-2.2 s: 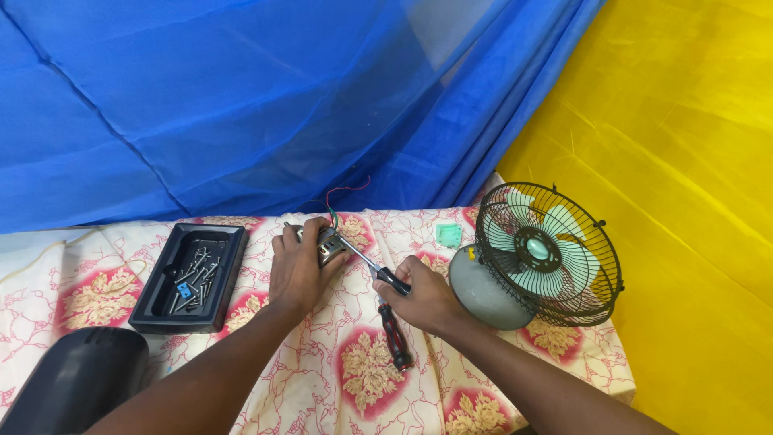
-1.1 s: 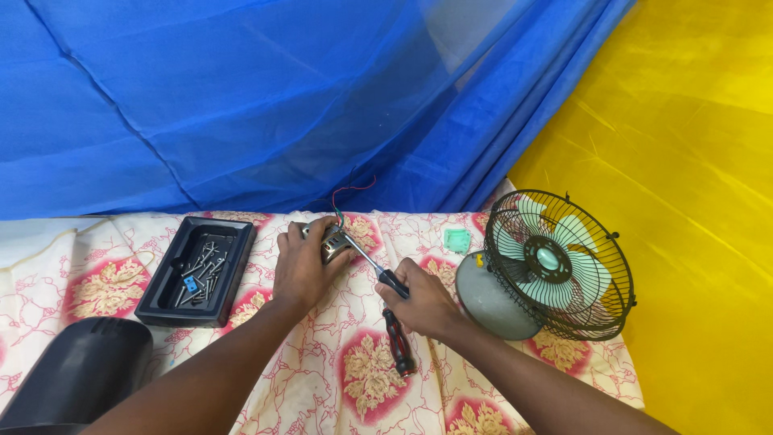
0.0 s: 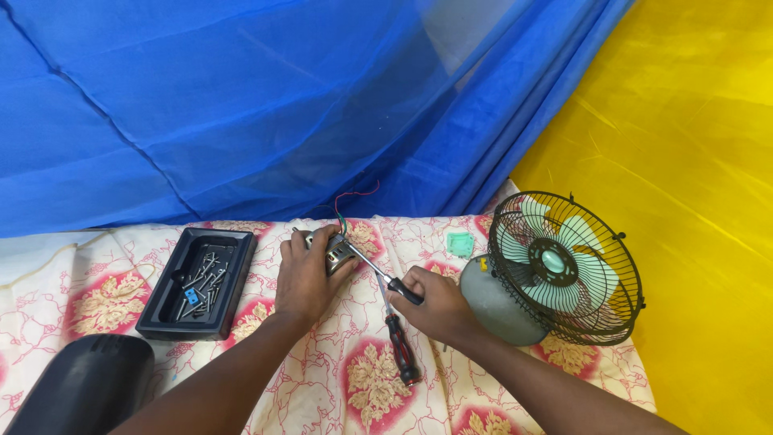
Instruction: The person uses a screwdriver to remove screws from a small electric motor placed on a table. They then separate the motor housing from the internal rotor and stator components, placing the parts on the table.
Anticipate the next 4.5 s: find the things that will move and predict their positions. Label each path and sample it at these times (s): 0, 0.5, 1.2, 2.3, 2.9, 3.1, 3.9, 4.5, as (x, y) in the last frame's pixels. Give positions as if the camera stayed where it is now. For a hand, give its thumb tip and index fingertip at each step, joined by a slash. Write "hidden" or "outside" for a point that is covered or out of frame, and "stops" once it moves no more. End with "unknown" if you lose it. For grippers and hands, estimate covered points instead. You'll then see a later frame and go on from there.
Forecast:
left hand: (357, 265)/(335, 224) (357, 264)/(333, 225) (356, 264)/(332, 226) (358, 262)/(326, 226) (357, 263)/(332, 226) (358, 264)/(331, 226) (331, 234)/(332, 237) (332, 233)/(331, 237)
right hand: (389, 295)/(409, 300) (395, 289)/(405, 303) (389, 288)/(405, 302) (396, 293)/(408, 302) (385, 295)/(404, 292) (393, 282)/(407, 299) (397, 289)/(413, 286) (402, 290)/(423, 281)

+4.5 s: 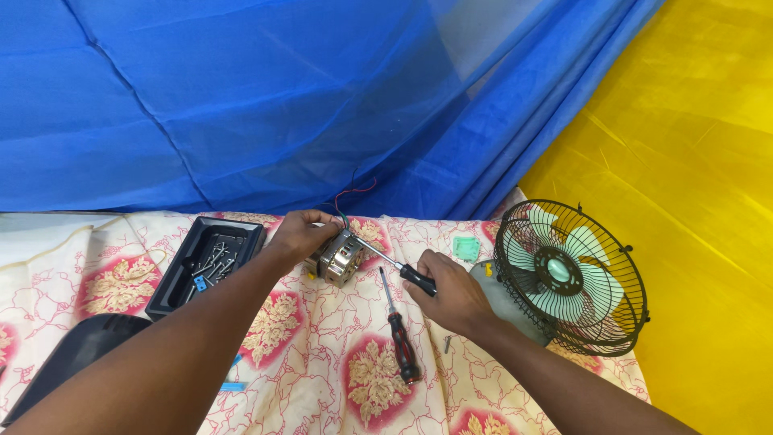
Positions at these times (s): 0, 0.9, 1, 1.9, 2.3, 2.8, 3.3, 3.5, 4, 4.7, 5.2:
black-handled screwdriver: (400, 267) (404, 264) (407, 264) (405, 270) (402, 269) (412, 258) (406, 265) (398, 268) (402, 284) (399, 268) (401, 273)
right hand: (408, 284)/(428, 276) (413, 279)/(425, 280) (415, 278)/(425, 275) (412, 286)/(431, 272) (411, 287)/(422, 282) (431, 279)/(436, 261) (403, 277)/(421, 278) (398, 282)/(413, 281) (403, 273)/(394, 300) (399, 273)/(407, 292) (399, 284)/(409, 300)

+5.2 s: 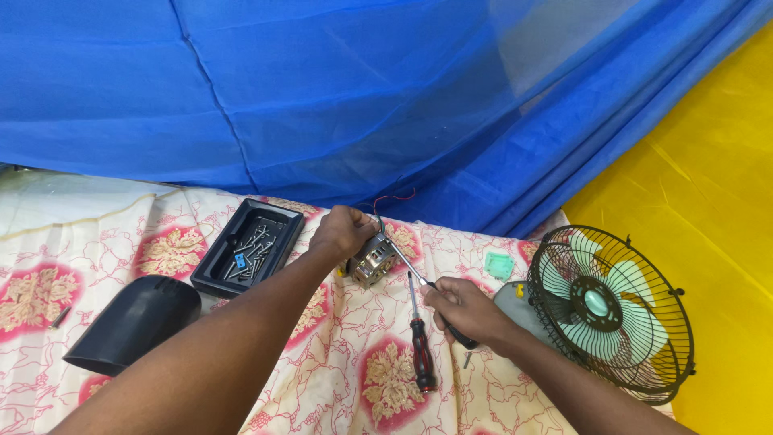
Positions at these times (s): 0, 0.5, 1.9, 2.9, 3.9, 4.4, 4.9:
black-handled screwdriver: (426, 283) (430, 283) (426, 282) (426, 286) (424, 288) (439, 294) (430, 258)
right hand: (423, 293)/(431, 311) (429, 292)/(442, 316) (425, 300)/(443, 298) (427, 300)/(449, 297) (424, 305)/(448, 301) (440, 310)/(457, 306) (402, 269)/(407, 273)

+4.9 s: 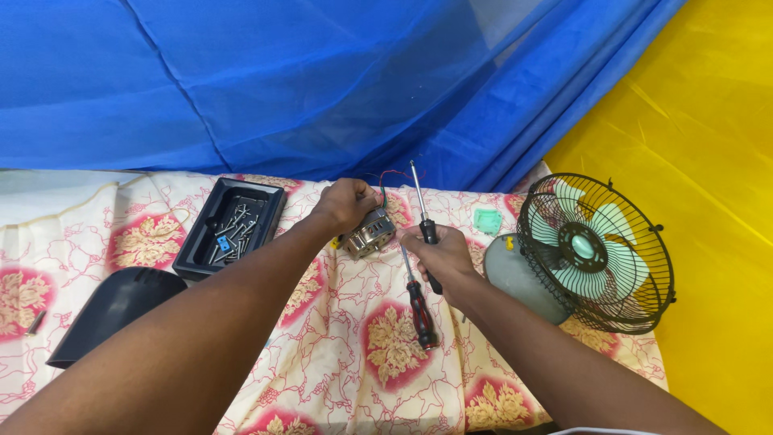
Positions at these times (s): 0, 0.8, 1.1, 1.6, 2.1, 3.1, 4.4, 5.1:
black-handled screwdriver: (426, 222) (425, 205) (417, 191) (380, 187) (364, 202) (430, 250) (429, 251) (428, 259)
small metal electric motor with wires: (368, 232) (370, 228) (366, 226) (350, 230) (348, 228) (367, 220) (380, 216) (375, 216)
left hand: (380, 200)/(373, 206) (375, 185)/(370, 190) (363, 175)/(369, 178) (336, 179)/(344, 180) (252, 201)/(253, 203) (388, 245)/(352, 198) (405, 232)/(380, 186) (398, 234)/(385, 198)
right hand: (400, 236)/(405, 240) (401, 219)/(405, 228) (389, 206)/(392, 214) (355, 204)/(357, 211) (339, 219)/(343, 225) (418, 264)/(420, 279) (419, 258)/(425, 267) (433, 247)/(418, 269)

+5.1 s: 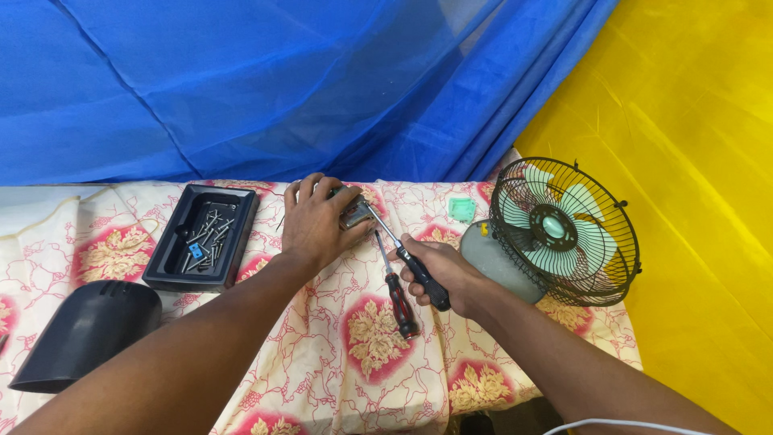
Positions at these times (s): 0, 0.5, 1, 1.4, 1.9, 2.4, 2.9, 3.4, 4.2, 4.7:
black-handled screwdriver: (402, 250) (404, 242) (408, 243) (411, 233) (410, 232) (414, 227) stops
small metal electric motor with wires: (347, 210) (347, 211) (350, 218) (346, 225) (342, 227) stops
left hand: (371, 227)/(356, 192) (369, 226)/(355, 192) (374, 221)/(355, 197) (351, 191)/(348, 197) (347, 194)/(343, 201) (349, 199)/(335, 204) (347, 201)/(331, 202) (352, 201)/(335, 204) (354, 201)/(347, 202) (353, 198)/(342, 206)
right hand: (407, 237)/(393, 261) (396, 250)/(414, 264) (407, 254)/(422, 254) (415, 244)/(426, 248) (414, 245)/(432, 252) (418, 243)/(438, 238) (427, 250)/(433, 240) (427, 241)/(439, 240) (426, 247)/(446, 242) (421, 243)/(434, 241)

